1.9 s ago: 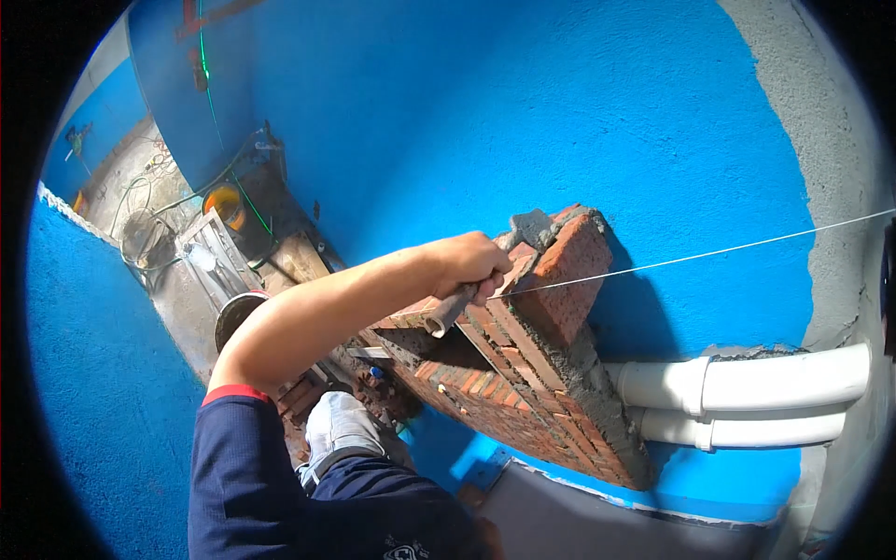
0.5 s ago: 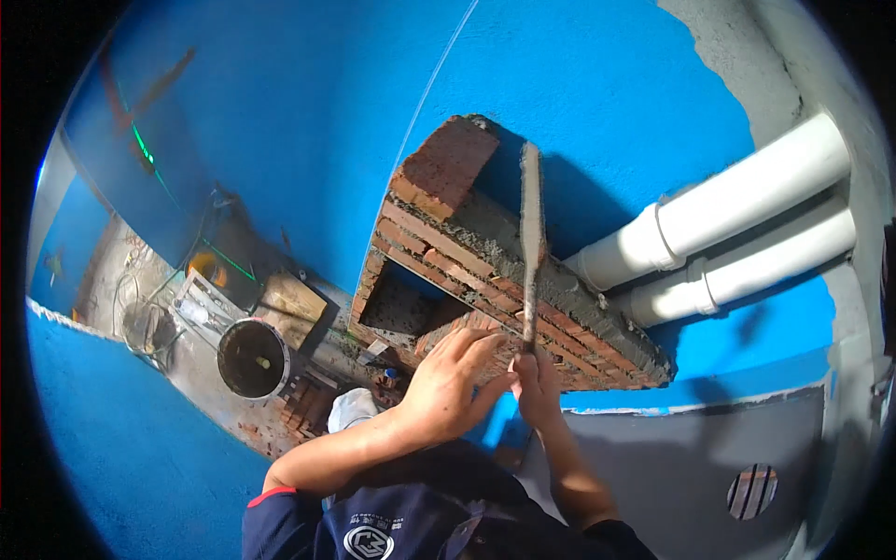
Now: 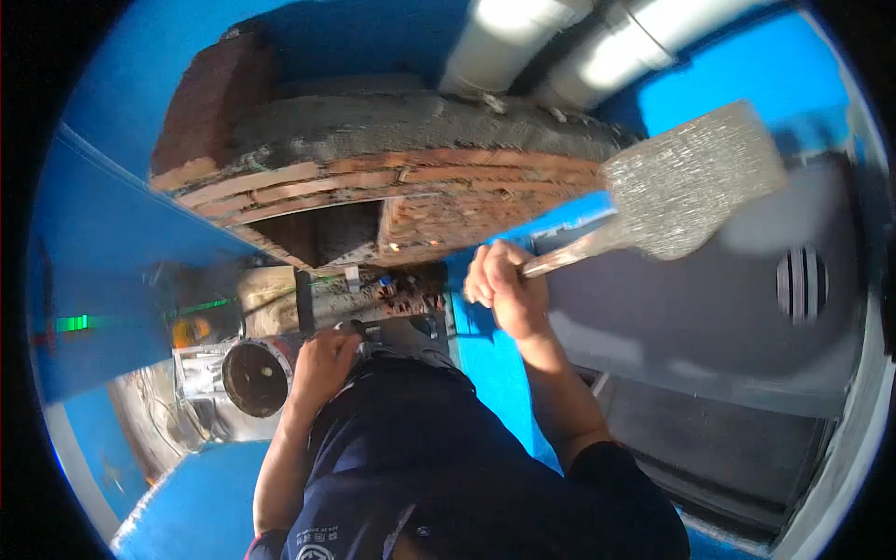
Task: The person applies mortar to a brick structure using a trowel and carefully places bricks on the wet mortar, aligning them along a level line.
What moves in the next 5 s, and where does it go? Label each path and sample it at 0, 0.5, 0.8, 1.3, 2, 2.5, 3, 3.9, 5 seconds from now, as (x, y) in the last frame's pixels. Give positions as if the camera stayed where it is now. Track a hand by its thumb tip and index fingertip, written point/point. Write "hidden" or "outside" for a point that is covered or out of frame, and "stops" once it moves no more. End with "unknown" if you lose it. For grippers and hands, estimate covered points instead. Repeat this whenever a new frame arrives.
steel brick trowel: (627, 227) (472, 402) (495, 393) (533, 325) (546, 329) (575, 347) (560, 335) (548, 343) (526, 295)
left hand: (356, 341)/(348, 350) (408, 328)/(405, 323) (467, 319)/(460, 314) (517, 307)/(510, 308) (515, 310)/(504, 311) (514, 309)/(504, 311) (514, 311)/(503, 312) (516, 314)/(508, 316) (496, 337)/(499, 301)
right hand: (496, 263)/(497, 288) (452, 419)/(449, 438) (479, 411)/(471, 428) (533, 347)/(531, 357) (542, 345)/(537, 353) (545, 347)/(539, 351) (552, 347)/(543, 357) (537, 361)/(532, 369) (484, 345)/(469, 337)

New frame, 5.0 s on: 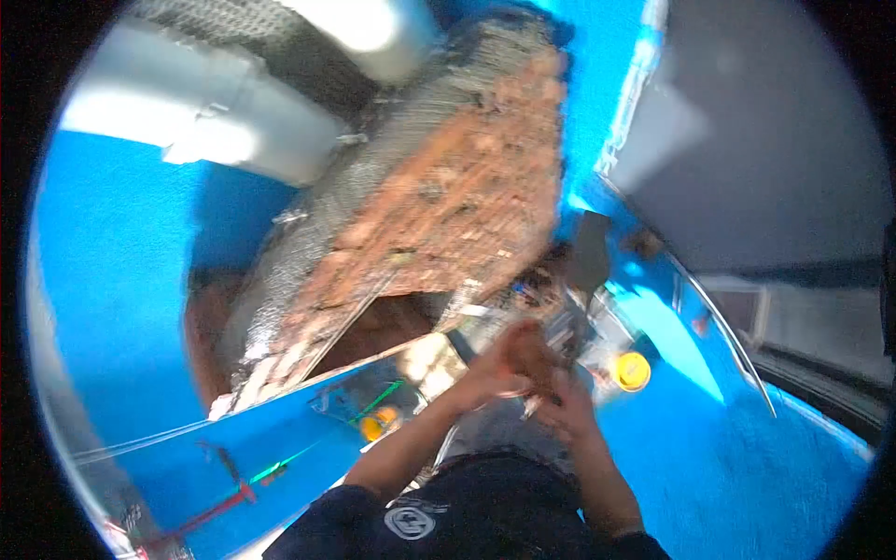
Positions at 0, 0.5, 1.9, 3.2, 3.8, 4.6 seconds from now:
steel brick trowel: (585, 284) (520, 272) (590, 267) (547, 210) (191, 282) (200, 257)
short red brick piece: (529, 357) (424, 428) (189, 282) (168, 293) (157, 355) (176, 309)
left hand: (530, 385)/(539, 324) (467, 471)/(407, 416) (195, 270)/(193, 270) (167, 288)/(167, 296) (249, 367)/(240, 359) (213, 262)/(194, 258)
right hand: (554, 374)/(546, 364) (476, 428)/(468, 372) (565, 364)/(570, 377) (560, 340)/(570, 353) (260, 280)/(259, 288) (205, 241)/(213, 259)

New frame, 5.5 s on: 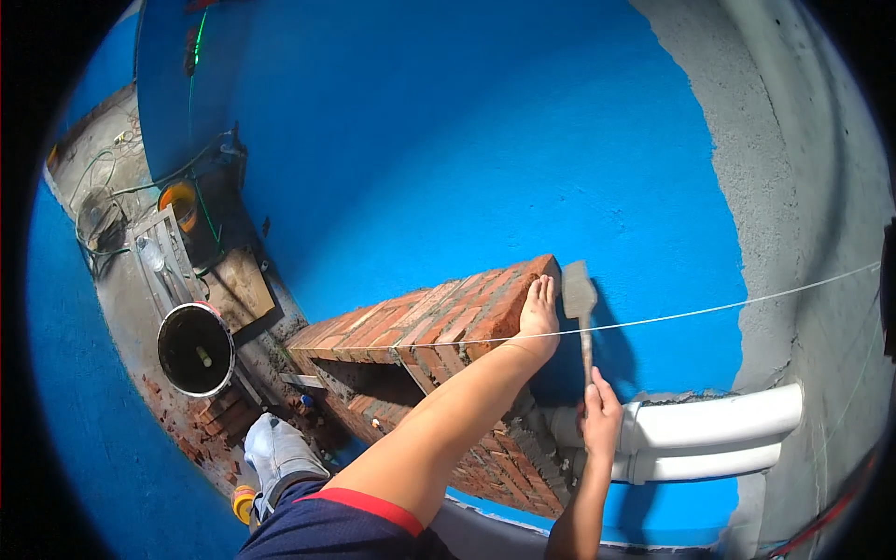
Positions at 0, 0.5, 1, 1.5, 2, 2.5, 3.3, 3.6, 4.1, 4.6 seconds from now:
steel brick trowel: (584, 322) (574, 321) (580, 324) (579, 328) (596, 327) (615, 407) (410, 292) (457, 288) (483, 274) (434, 285)
left hand: (547, 326)/(548, 290) (547, 323)/(549, 288) (544, 317)/(545, 284) (541, 318)/(543, 284) (544, 411)/(553, 372) (446, 524)/(473, 487) (402, 296)/(410, 311) (453, 289)/(458, 304) (478, 270)/(485, 279) (391, 305)/(406, 323)
right hand: (592, 385)/(593, 369) (590, 387)/(589, 372) (593, 388)/(591, 373) (590, 391)/(586, 376) (600, 388)/(598, 372) (545, 470)/(539, 464) (401, 508)/(402, 506) (396, 511)/(397, 513) (391, 514)/(392, 519) (401, 524)/(403, 530)

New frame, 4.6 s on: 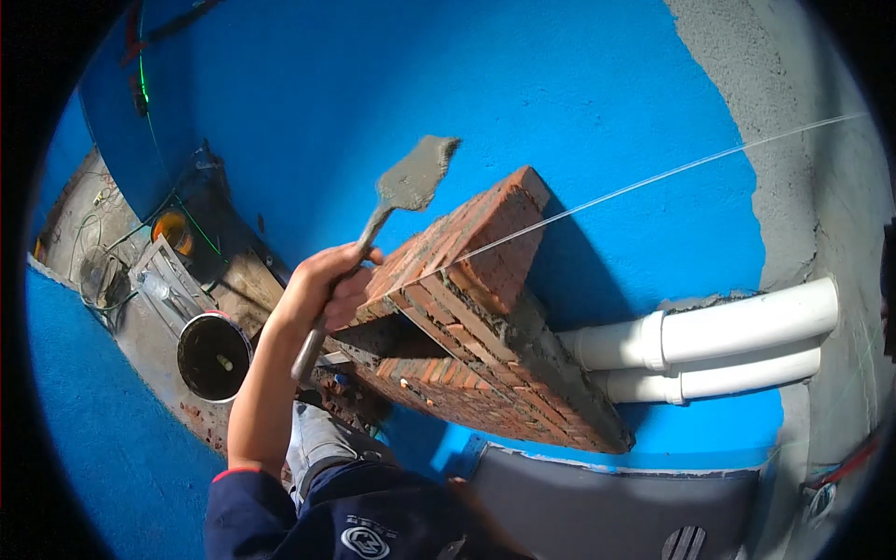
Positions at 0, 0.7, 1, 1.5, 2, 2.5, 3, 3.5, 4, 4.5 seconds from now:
steel brick trowel: (381, 214) (512, 356) (488, 395) (507, 361) (552, 367) (415, 448) (418, 481) (412, 469) (408, 438) (425, 449)
whole red brick: hidden hidden hidden hidden (265, 419) (265, 419) (268, 420) (269, 421) (340, 493) (488, 467)
left hand: (342, 246)/(363, 260) (492, 403)/(481, 399) (495, 436)/(492, 431) (368, 458)/(355, 448) (308, 513)/(312, 523) (285, 476)/(280, 477) (282, 402)/(275, 393) (278, 429)/(267, 417) (288, 548)/(321, 481) (471, 489)/(461, 416)
right hand: (436, 477)/(441, 483) (443, 445)/(441, 446) (494, 457)/(465, 447) (517, 421)/(516, 412) (502, 413)/(505, 402) (429, 477)/(443, 484) (421, 512)/(433, 514) (419, 496)/(431, 504) (427, 471)/(441, 474) (433, 478)/(441, 481)

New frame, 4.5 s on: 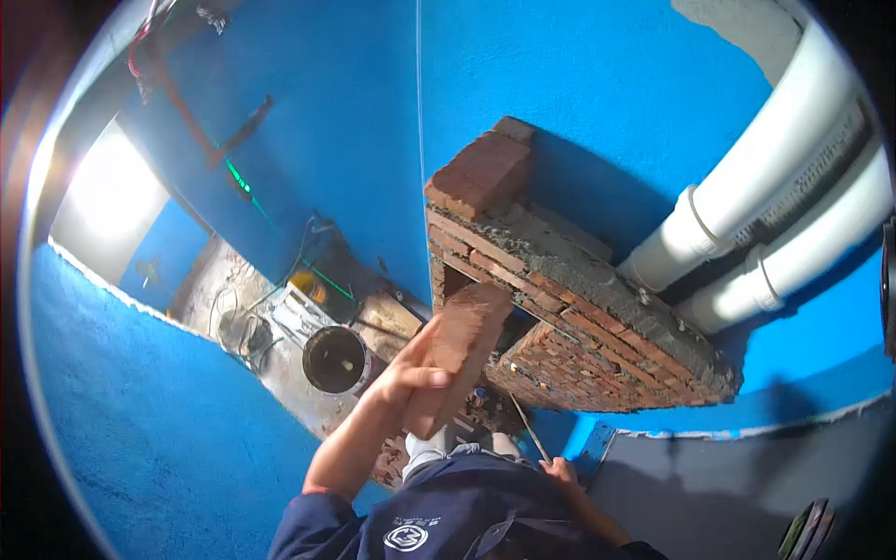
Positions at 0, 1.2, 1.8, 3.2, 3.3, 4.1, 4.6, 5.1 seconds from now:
steel brick trowel: (531, 431) (553, 467) (604, 315) (578, 211) (561, 214) (548, 222) (576, 246) (575, 246)
whole red brick: (456, 357) (551, 239) (546, 232) stops
left hand: (440, 384)/(462, 325) (531, 267)/(583, 230) (490, 239)/(530, 191) (486, 199)/(463, 188) stops
right hand: (536, 462)/(548, 467) (524, 491)/(522, 503) (587, 409)/(592, 402) (595, 300)/(599, 274) (584, 294)/(588, 269) (575, 300)/(577, 279) (592, 325)/(591, 306) (602, 328)/(601, 308)

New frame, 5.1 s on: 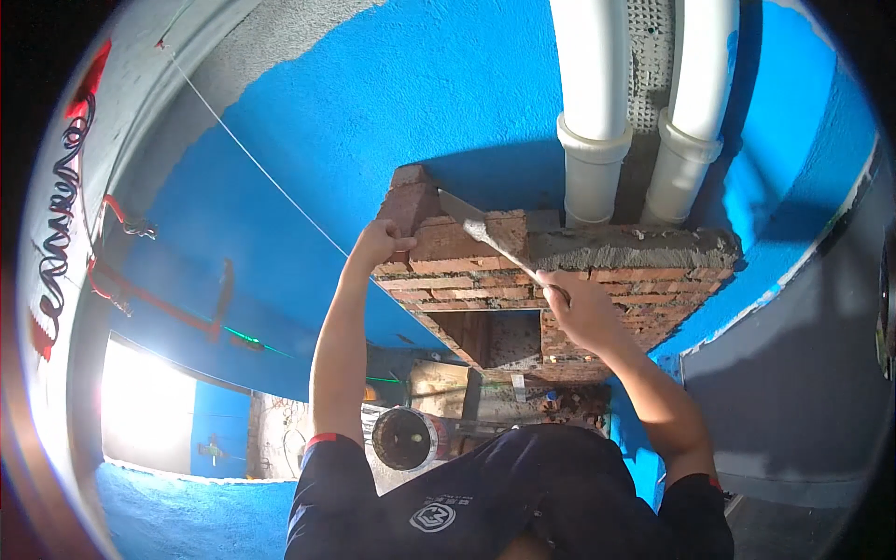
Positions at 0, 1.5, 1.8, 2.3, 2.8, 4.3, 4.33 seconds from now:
steel brick trowel: (490, 241) (585, 309) (617, 264) (630, 264) (574, 295) (633, 403) (635, 406)
left hand: (415, 246)/(396, 246) (460, 476)/(462, 478) (473, 481)/(475, 487) (472, 493)/(472, 497) (478, 489)/(480, 492) (512, 500)/(514, 505) (514, 500)/(515, 503)
right hand: (555, 290)/(548, 274) (623, 327)/(634, 336) (638, 317)/(638, 343) (663, 322)/(656, 347) (585, 332)/(584, 356) (644, 413)/(659, 414) (651, 415)/(664, 415)

